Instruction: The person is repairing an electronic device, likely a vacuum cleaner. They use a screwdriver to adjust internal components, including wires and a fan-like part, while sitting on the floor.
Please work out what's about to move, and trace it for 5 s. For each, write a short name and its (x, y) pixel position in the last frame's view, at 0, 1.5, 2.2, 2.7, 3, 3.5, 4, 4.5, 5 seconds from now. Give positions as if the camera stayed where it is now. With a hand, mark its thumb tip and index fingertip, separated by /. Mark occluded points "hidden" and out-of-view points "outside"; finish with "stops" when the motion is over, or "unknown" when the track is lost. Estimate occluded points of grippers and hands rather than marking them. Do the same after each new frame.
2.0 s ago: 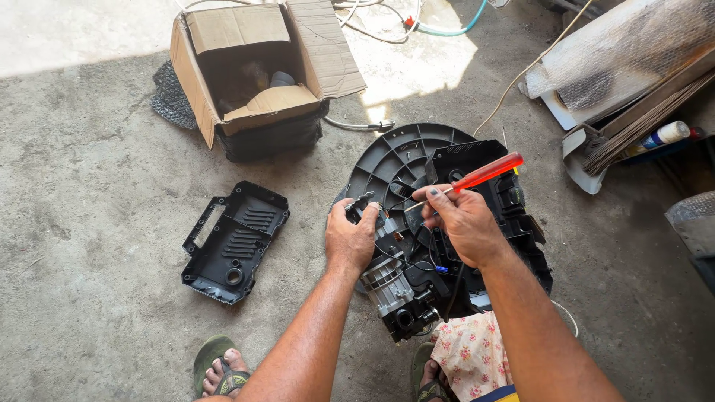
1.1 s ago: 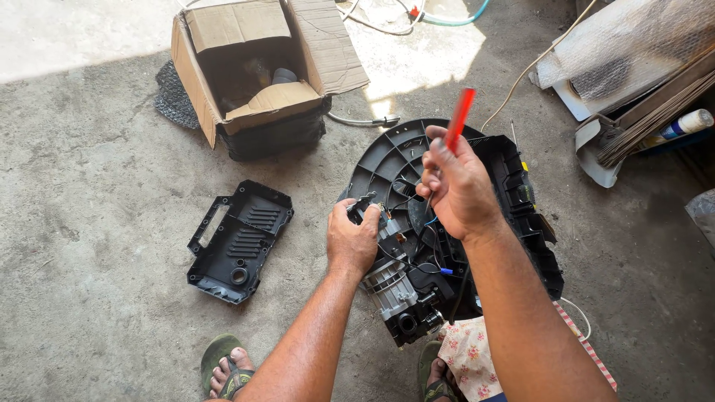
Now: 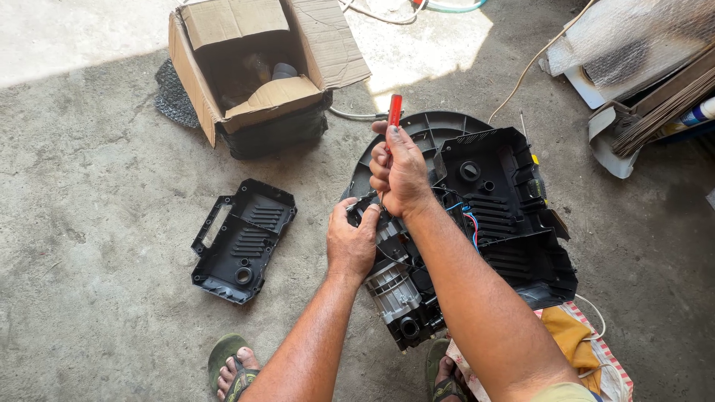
red-handled screwdriver: (393, 125) (396, 144) (396, 121) (384, 125) (382, 123) (387, 120) (393, 128) (397, 142) (424, 176)
right hand: (394, 127)/(375, 127) (402, 127)/(379, 132) (398, 127)/(379, 140) (388, 130)/(373, 149) (387, 129)/(373, 149) (391, 126)/(375, 146) (401, 137)/(381, 156) (386, 149)/(384, 163) (402, 180)/(398, 183)

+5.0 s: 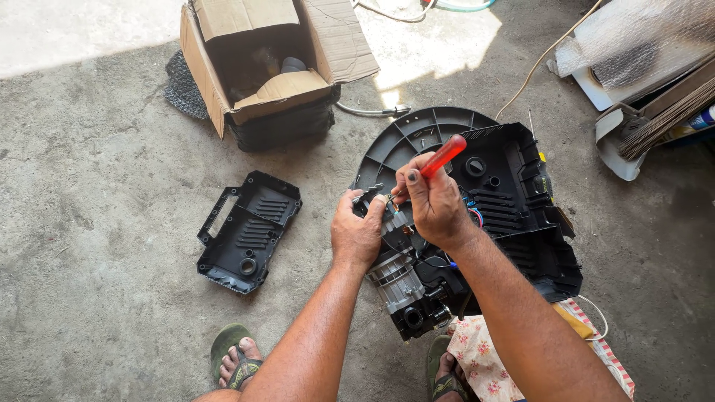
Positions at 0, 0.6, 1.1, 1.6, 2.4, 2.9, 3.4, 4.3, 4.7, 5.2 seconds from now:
red-handled screwdriver: (431, 168) (397, 130) (399, 142) (415, 158) (441, 223) (434, 209) (409, 160) (429, 176) (463, 180) (403, 202)
right hand: (409, 171)/(405, 175) (387, 137)/(385, 148) (386, 147)/(386, 157) (396, 167)/(396, 168) (420, 217)/(417, 208) (413, 208)/(410, 201) (396, 171)/(395, 174) (400, 182)/(391, 195) (421, 174)/(413, 180) (385, 201)/(382, 186)

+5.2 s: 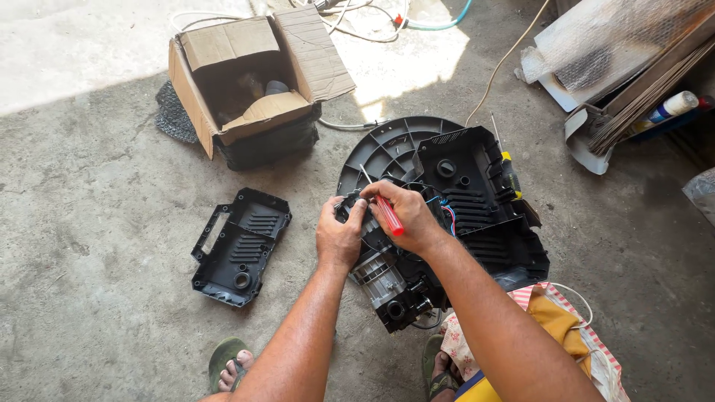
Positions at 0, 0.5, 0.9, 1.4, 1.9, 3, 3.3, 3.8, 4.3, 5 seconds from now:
red-handled screwdriver: (384, 205) (388, 200) (384, 201) (397, 189) (402, 186) (419, 208) (457, 209) (488, 248) (502, 239) (502, 239)
small wired motor carbon brush: hidden hidden hidden (377, 193) (375, 196) (397, 200) (400, 200) (402, 201) (394, 195) hidden
left hand: (362, 202)/(340, 197) (356, 201)/(340, 197) (355, 202)/(337, 195) (355, 199)/(348, 179) (364, 195)/(368, 192) (396, 207)/(397, 196) (402, 207)/(400, 201) (405, 208)/(403, 206) (398, 201)/(397, 197) (338, 222)/(325, 223)
right hand: (368, 205)/(364, 192) (371, 201)/(367, 193) (370, 207)/(370, 194) (376, 190)/(374, 185) (383, 188)/(381, 180) (402, 209)/(395, 196) (436, 210)/(432, 196) (507, 260)/(486, 231) (570, 263)/(564, 235) (564, 235)/(566, 225)

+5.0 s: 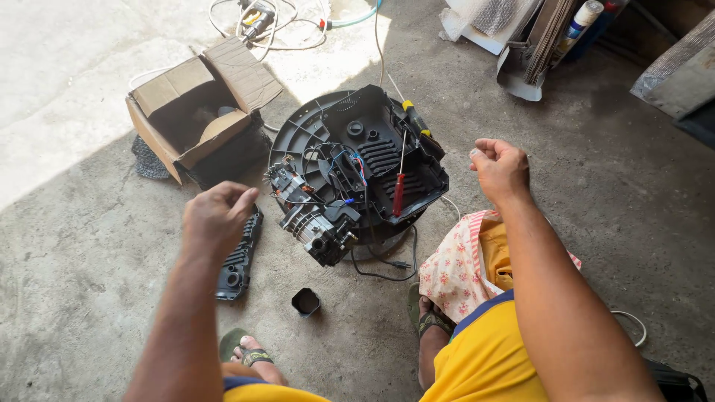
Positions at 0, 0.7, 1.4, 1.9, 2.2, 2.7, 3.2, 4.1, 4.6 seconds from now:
folded dark sandpaper piece: hidden (475, 113) (248, 160) (260, 172) (267, 172) (267, 165) (278, 148) stops
small wired motor carbon brush: hidden hidden hidden (308, 169) (307, 174) (307, 160) (297, 154) stops
left hand: (255, 192)/(252, 197) (274, 233)/(270, 224) (234, 160)/(245, 153) (244, 167)/(251, 161) (242, 157)/(255, 153) (270, 158)/(260, 153) (281, 156)/(272, 149) (282, 156)/(283, 148) (283, 156)/(285, 149)
right hand: (473, 154)/(476, 145) (495, 102)/(496, 100) (307, 142)/(303, 133) (311, 164)/(307, 162) (313, 174)/(309, 170) (307, 160)/(303, 156) (303, 158)/(300, 152) stops

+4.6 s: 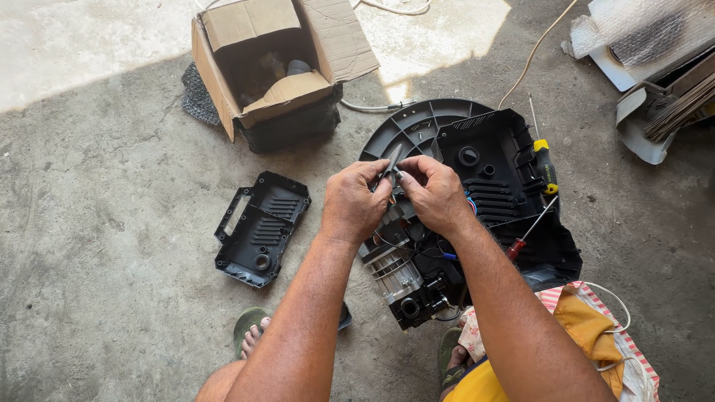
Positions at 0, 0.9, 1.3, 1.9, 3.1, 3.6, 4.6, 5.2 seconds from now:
folded dark sandpaper piece: (390, 163) (390, 162) (383, 162) (390, 160) (386, 159) (373, 163) (394, 159) (396, 160)
left hand: (390, 175)/(392, 165) (386, 176)/(388, 163) (377, 171)/(377, 156) (388, 176)/(390, 162) (382, 175)/(385, 163) (366, 166)/(364, 152) (389, 173)/(392, 163) (392, 176)/(396, 164)

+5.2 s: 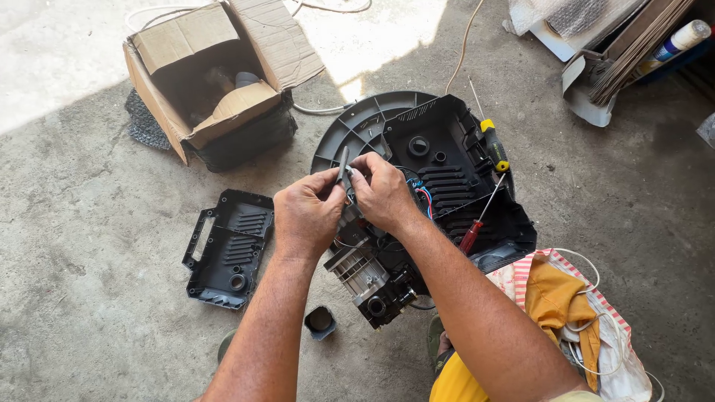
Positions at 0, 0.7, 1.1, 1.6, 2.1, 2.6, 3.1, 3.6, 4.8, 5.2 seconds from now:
folded dark sandpaper piece: (343, 165) (331, 168) (342, 167) (343, 165) (345, 166) (309, 155) (313, 161) (328, 166) (346, 163) (347, 163)
left hand: (342, 182)/(344, 169) (325, 180)/(324, 164) (340, 188)/(344, 174) (338, 184)/(341, 172) (342, 183)/(345, 172) (302, 165)/(298, 151) (306, 172)/(302, 158) (320, 175)/(316, 161) (343, 183)/(346, 174) (345, 183)/(346, 173)

